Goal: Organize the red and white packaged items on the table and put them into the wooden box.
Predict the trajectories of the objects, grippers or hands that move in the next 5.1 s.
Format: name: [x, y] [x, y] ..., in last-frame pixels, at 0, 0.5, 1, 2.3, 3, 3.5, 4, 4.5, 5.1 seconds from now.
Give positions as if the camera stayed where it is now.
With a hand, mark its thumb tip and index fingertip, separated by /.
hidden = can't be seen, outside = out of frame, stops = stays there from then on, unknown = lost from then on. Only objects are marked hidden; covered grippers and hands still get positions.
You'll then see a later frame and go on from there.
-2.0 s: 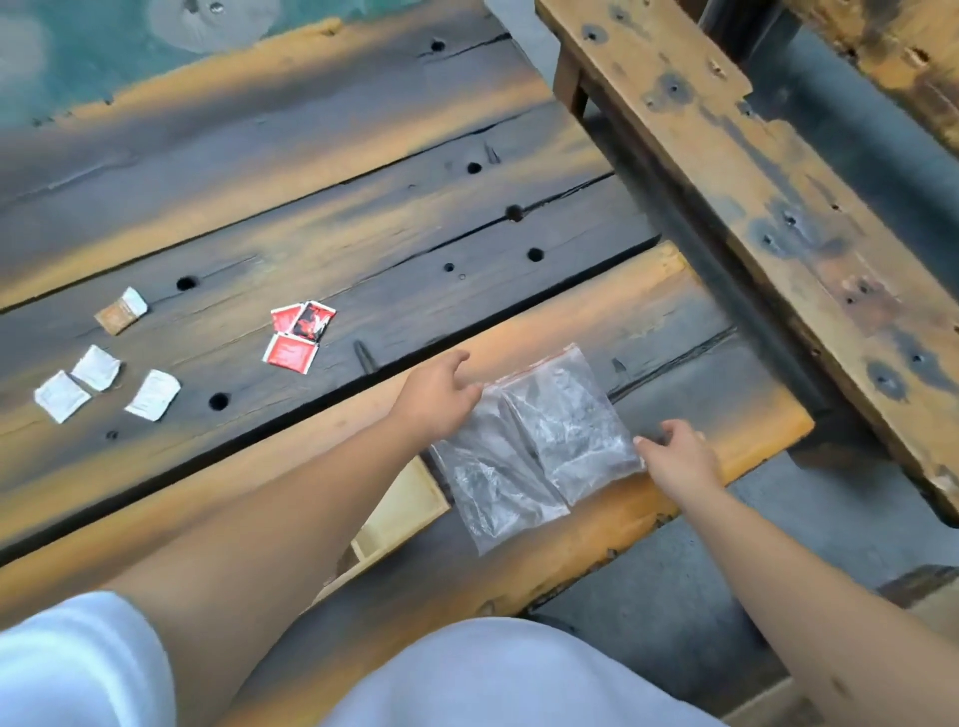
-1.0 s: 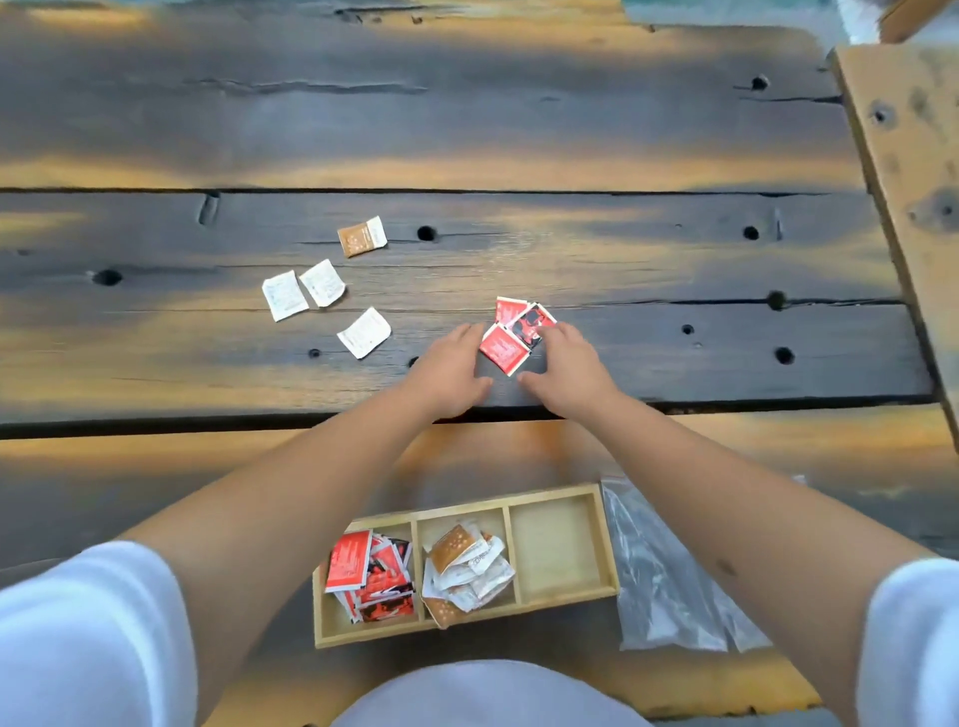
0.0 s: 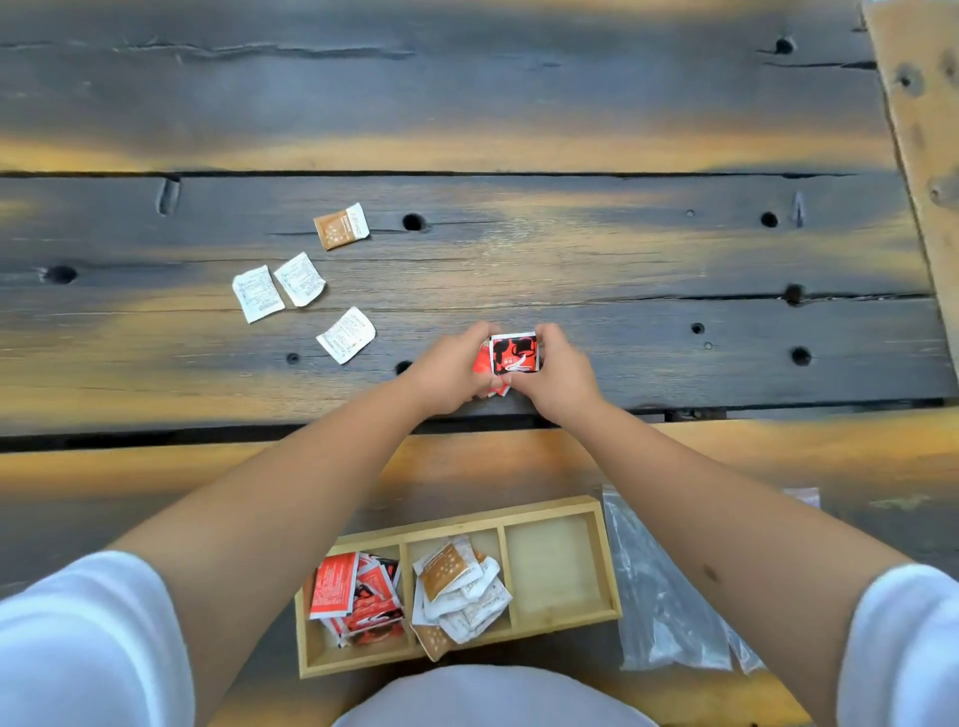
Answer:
bunch of red sachets: [509, 358] [415, 477] [348, 597] [365, 580] [352, 577] stops
bunch of white sachets: [301, 301] [301, 301] [301, 301] [301, 301] [300, 296] [315, 306] [312, 305] [320, 310] [301, 306]
brown and white sachet: [342, 226] [342, 226] [342, 226] [342, 226] [342, 226] [342, 226] [337, 256] [314, 278] hidden
left hand: [500, 381]/[498, 348] [400, 518]/[409, 498] [311, 658]/[310, 659] [337, 641]/[335, 574] [314, 344]/[301, 289] [315, 352]/[302, 314] [316, 353]/[318, 315] [300, 349]/[309, 322] [275, 335]/[277, 298]
right hand: [505, 377]/[528, 349] [421, 523]/[422, 509] [350, 655]/[346, 657] [345, 607]/[343, 563] [336, 331]/[358, 314] [335, 286]/[327, 281] [337, 247]/[333, 229] [303, 300]/[321, 259] [281, 323]/[286, 295]

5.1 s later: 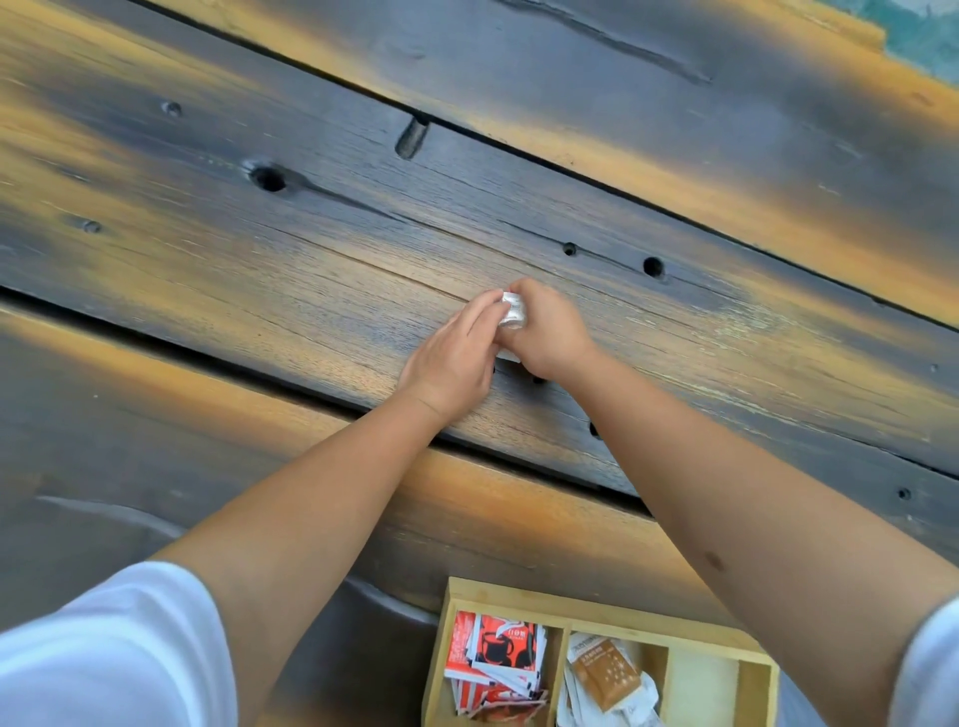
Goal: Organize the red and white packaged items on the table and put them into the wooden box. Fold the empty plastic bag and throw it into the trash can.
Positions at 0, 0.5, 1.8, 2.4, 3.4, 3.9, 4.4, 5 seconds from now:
bunch of white sachets: [511, 312] [522, 375] [628, 701] [628, 681] [615, 663] stops
clear zip plastic bag: outside outside outside outside outside outside [833, 715] outside
clear zip plastic bag: [794, 708] [794, 708] [794, 708] [794, 708] [794, 708] [803, 719] [769, 715] outside
left hand: [491, 340]/[505, 301] [517, 396]/[505, 348] outside/[616, 687] outside/[601, 705] outside outside outside outside
right hand: [495, 327]/[505, 296] [511, 386]/[527, 356] outside/[629, 713] outside outside outside outside/[926, 711] outside

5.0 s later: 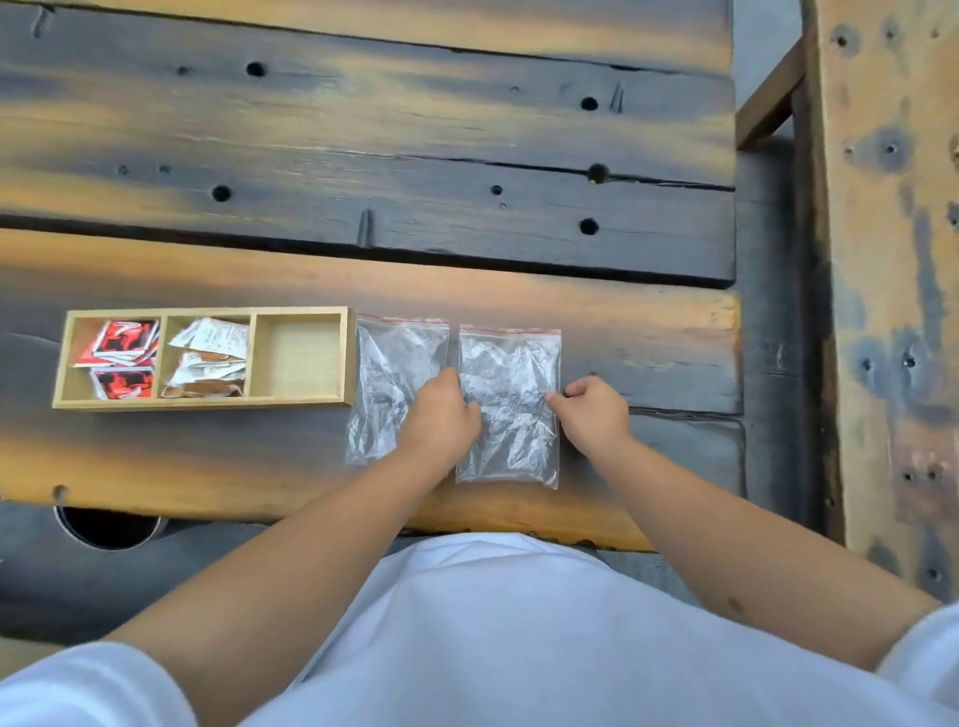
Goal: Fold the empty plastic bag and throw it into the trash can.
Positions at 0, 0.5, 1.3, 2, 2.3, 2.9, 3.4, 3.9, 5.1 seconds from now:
clear zip plastic bag: [509, 405] [513, 408] [412, 396] [469, 423] [468, 419] [463, 415] [462, 418] [443, 390] [397, 375]
clear zip plastic bag: [397, 387] [397, 387] [401, 401] [462, 425] [461, 421] [456, 415] [456, 419] [436, 395] [381, 390]
left hand: [469, 397]/[457, 387] [473, 380]/[476, 398] [364, 425]/[351, 409] [432, 433]/[422, 417] [455, 463]/[449, 399] [446, 437]/[415, 383] [422, 413]/[418, 423] [384, 380]/[369, 389] [322, 383]/[298, 316]
right hand: [549, 392]/[567, 400] [561, 417]/[562, 419] [437, 392]/[452, 394] [492, 417]/[508, 409] [473, 436]/[478, 383] [470, 407]/[499, 359] [487, 405]/[513, 407] [484, 388]/[487, 391] [425, 395]/[415, 374]

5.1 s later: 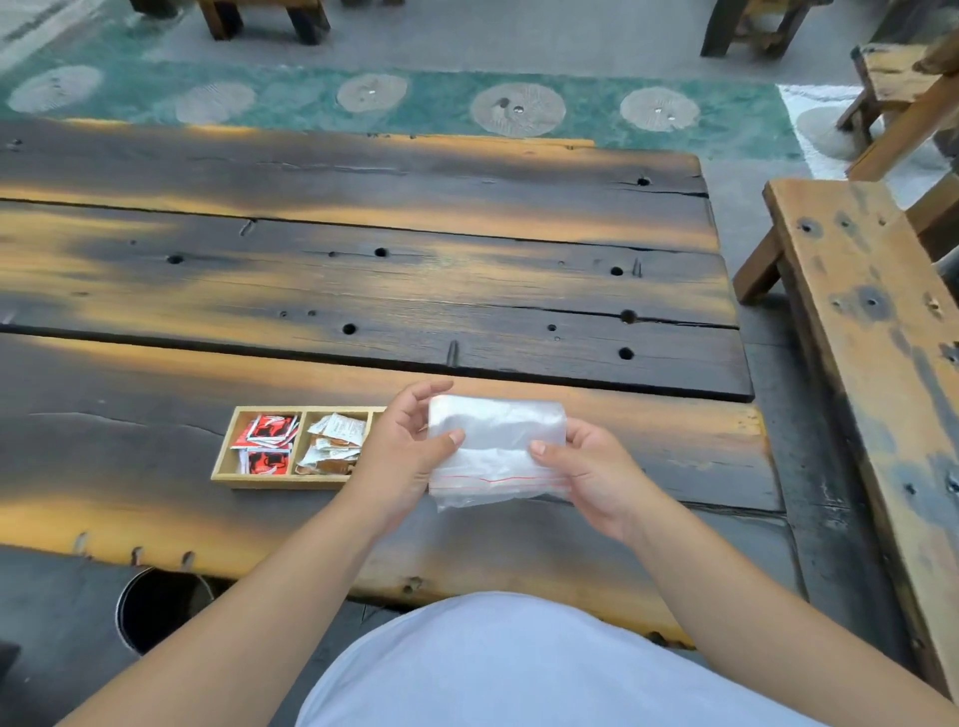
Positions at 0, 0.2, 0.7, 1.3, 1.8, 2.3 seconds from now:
clear zip plastic bag: [498, 447] [460, 445] [244, 525] outside outside [119, 634]
clear zip plastic bag: [498, 447] [460, 445] [244, 525] outside outside [119, 634]
left hand: [464, 434]/[455, 389] [434, 469]/[437, 455] [211, 567]/[223, 548] outside outside [108, 674]/[102, 670]
right hand: [529, 451]/[520, 438] [493, 446]/[482, 432] [284, 527]/[285, 522] outside outside [146, 607]/[142, 604]

